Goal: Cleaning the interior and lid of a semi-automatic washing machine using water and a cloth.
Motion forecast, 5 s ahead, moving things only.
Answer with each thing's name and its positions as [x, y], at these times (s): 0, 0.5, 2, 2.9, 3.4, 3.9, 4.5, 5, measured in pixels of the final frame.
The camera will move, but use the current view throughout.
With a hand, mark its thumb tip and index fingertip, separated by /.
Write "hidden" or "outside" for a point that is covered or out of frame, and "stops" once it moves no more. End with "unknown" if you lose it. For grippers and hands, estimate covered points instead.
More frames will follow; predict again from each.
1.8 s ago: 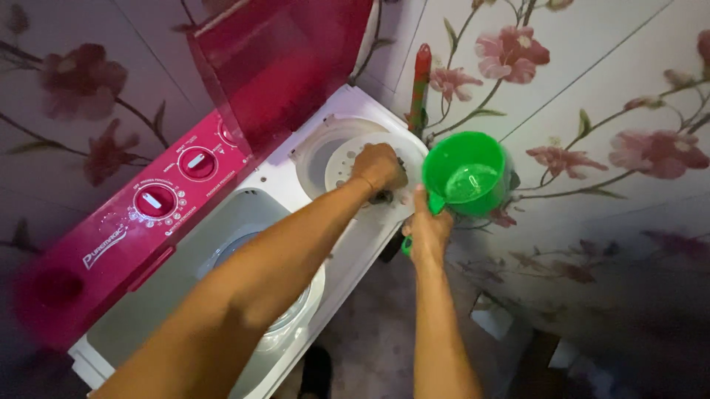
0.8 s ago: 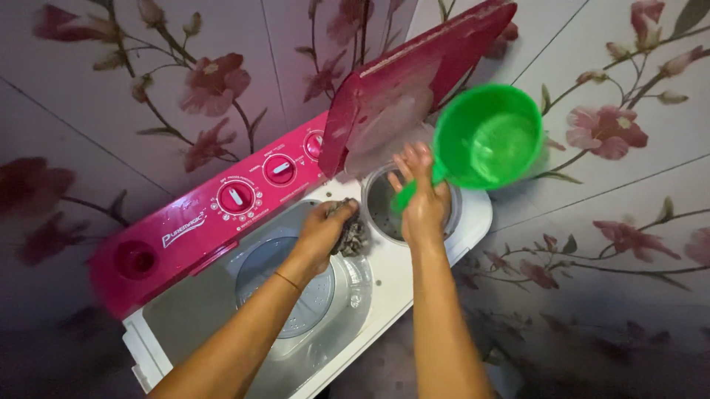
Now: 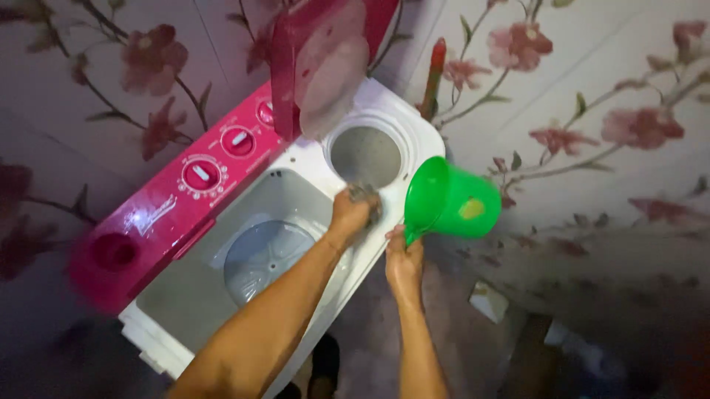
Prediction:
green plastic water dipper: [449, 202] [474, 261] outside outside hidden hidden [400, 155] [440, 197]
grey checkered cloth: [365, 201] [376, 195] outside outside outside [431, 203] [330, 126] [366, 204]
left hand: [378, 207]/[375, 200] [389, 189]/[389, 215] outside outside outside [432, 219]/[431, 190] [352, 137]/[340, 118] [366, 206]/[364, 199]
right hand: [397, 229]/[391, 237] [416, 289]/[411, 288] outside outside unknown

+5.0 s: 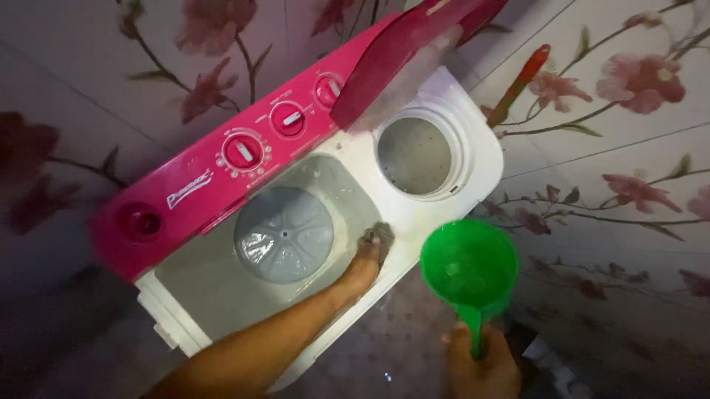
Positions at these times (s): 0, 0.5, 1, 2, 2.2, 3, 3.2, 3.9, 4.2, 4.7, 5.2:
green plastic water dipper: [469, 268] [433, 215] [477, 231] [562, 202] [538, 204] [533, 185] [538, 171] [546, 156] [541, 158] [577, 185] [567, 180]
grey checkered cloth: [378, 237] [334, 170] [340, 173] [431, 188] [448, 191] [462, 160] [462, 144] [446, 100] [463, 124] [493, 167] [479, 173]
red-handled broom: [518, 85] [518, 85] [518, 85] [518, 85] [518, 85] [518, 85] [518, 85] [518, 85] [518, 85] [518, 85] [549, 69]
left hand: [378, 243]/[377, 228] [347, 192]/[345, 183] [350, 179]/[346, 177] [472, 170]/[471, 139] [446, 200]/[463, 188] [469, 168]/[469, 169] [470, 138]/[467, 142] [478, 123]/[477, 105] [487, 152]/[497, 126] [479, 189]/[494, 166] [492, 110]/[493, 80]
right hand: [461, 332]/[470, 332] [420, 284]/[423, 282] [465, 293]/[459, 300] [546, 248]/[536, 249] [535, 257]/[529, 252] [513, 237]/[505, 235] [508, 223]/[505, 221] [510, 207]/[514, 203] [520, 210]/[515, 208] [557, 234]/[549, 236] [554, 237]/[544, 240]

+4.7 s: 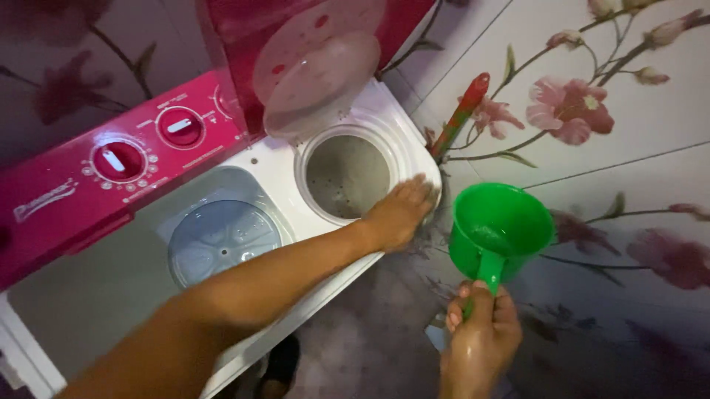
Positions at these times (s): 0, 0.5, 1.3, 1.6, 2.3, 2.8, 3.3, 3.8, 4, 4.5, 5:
green plastic water dipper: [498, 229] [490, 222] [479, 259] [466, 272] [456, 264] [472, 270] [482, 267] [468, 236] [464, 241] [458, 231] [452, 229]
grey checkered cloth: [428, 199] [413, 206] [389, 217] [403, 166] [413, 195] [394, 148] [411, 174] [401, 171] [385, 210] [349, 157] [394, 178]
red-handled broom: [460, 116] [473, 98] [405, 284] stops
left hand: [413, 223]/[429, 199] [430, 137]/[428, 106] [394, 231]/[382, 202] [420, 181]/[398, 151] [422, 200]/[412, 176] [399, 141]/[384, 134] [411, 168]/[402, 163] [408, 176]/[399, 173] [388, 213]/[385, 200] [317, 200]/[325, 195] [402, 192]/[393, 187]
right hand: [477, 284]/[469, 286] [476, 287]/[467, 289] [470, 315]/[462, 314] [458, 324]/[450, 327] [451, 322]/[443, 321] [466, 334]/[459, 333] [467, 330]/[459, 328] [459, 305]/[449, 307] [454, 305]/[445, 307] [449, 306]/[443, 305] [443, 303]/[437, 302]

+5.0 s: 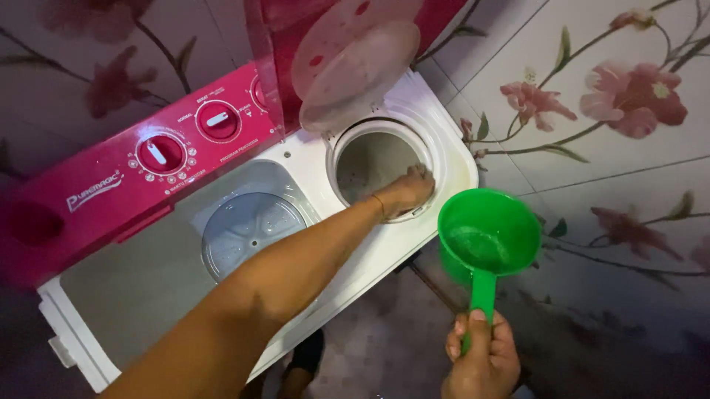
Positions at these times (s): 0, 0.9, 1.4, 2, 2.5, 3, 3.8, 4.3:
green plastic water dipper: [488, 236] [501, 209] [479, 196] [484, 162] [452, 107] [446, 135] [393, 160] [370, 160]
grey checkered cloth: [422, 177] [435, 164] [430, 165] [423, 167] [396, 171] [365, 179] [309, 194] [303, 202]
left hand: [431, 193]/[420, 186] [424, 186]/[429, 148] [416, 222]/[411, 218] [429, 169]/[417, 154] [417, 127]/[409, 135] [407, 138]/[409, 111] [323, 183]/[317, 158] [310, 191]/[307, 169]
right hand: [477, 313]/[470, 311] [485, 286]/[480, 286] [460, 273]/[466, 280] [461, 245]/[460, 243] [453, 213]/[436, 198] [428, 132]/[414, 121] [401, 203]/[422, 192] [383, 191]/[399, 184]

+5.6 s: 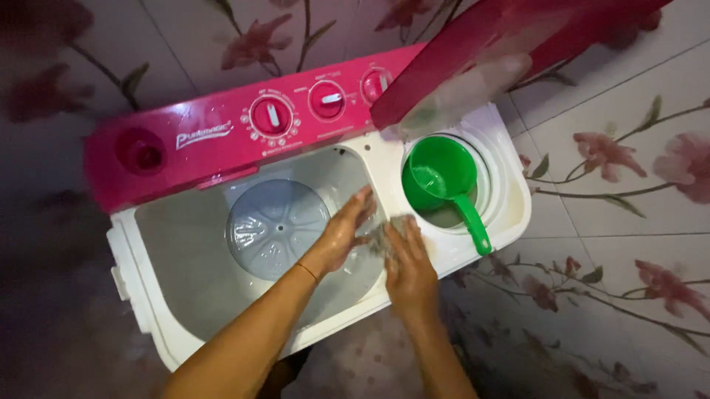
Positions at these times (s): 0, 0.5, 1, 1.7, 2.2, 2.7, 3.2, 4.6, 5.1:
grey checkered cloth: [390, 234] [359, 290] [290, 318] [375, 271] [168, 265] [188, 292] [251, 176] [316, 116] [250, 136]
left hand: [356, 191]/[368, 183] [355, 250]/[379, 262] [248, 363]/[254, 348] [197, 338]/[189, 335] [128, 299]/[115, 258] [110, 263]/[87, 220] [96, 265]/[82, 229] [99, 257]/[100, 228] [118, 256]/[119, 227]
right hand: [392, 252]/[388, 222] [369, 294]/[378, 285] [303, 324]/[308, 310] [359, 286]/[384, 263] [157, 272]/[169, 252] [166, 266]/[165, 265] [267, 164]/[264, 161] [297, 98]/[336, 98] [306, 119]/[333, 88]

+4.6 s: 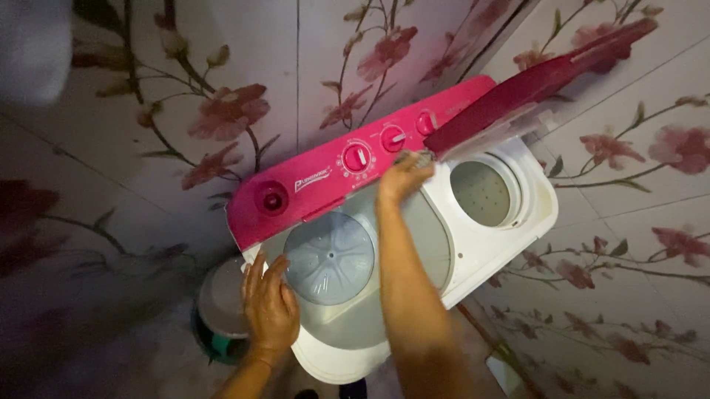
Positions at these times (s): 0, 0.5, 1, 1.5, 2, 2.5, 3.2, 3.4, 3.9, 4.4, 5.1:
grey checkered cloth: [415, 161] [386, 180] [506, 102] [493, 131] [462, 144] [660, 53] [603, 88] [656, 66] [602, 95] [593, 94] [635, 76]
pink washing machine lid: [532, 89] [532, 89] [532, 89] [551, 104] [554, 94] [568, 99] [631, 87] [595, 104] [631, 100] [630, 97] [587, 95]
left hand: [281, 283]/[283, 260] [288, 283]/[290, 259] [428, 231]/[422, 196] [445, 175]/[435, 158] [430, 156]/[431, 149] [582, 105]/[566, 73] [580, 100]/[578, 81] [588, 106]/[591, 83] [565, 108]/[580, 91] [568, 107]/[589, 85] [564, 108]/[571, 82]
right hand: [402, 149]/[428, 146] [428, 164]/[451, 141] [513, 137]/[519, 102] [503, 150]/[499, 118] [473, 161]/[464, 136] [666, 61]/[690, 23] [620, 95]/[631, 64] [644, 96]/[659, 64] [630, 117]/[627, 81] [627, 117]/[628, 81] [657, 100]/[655, 62]

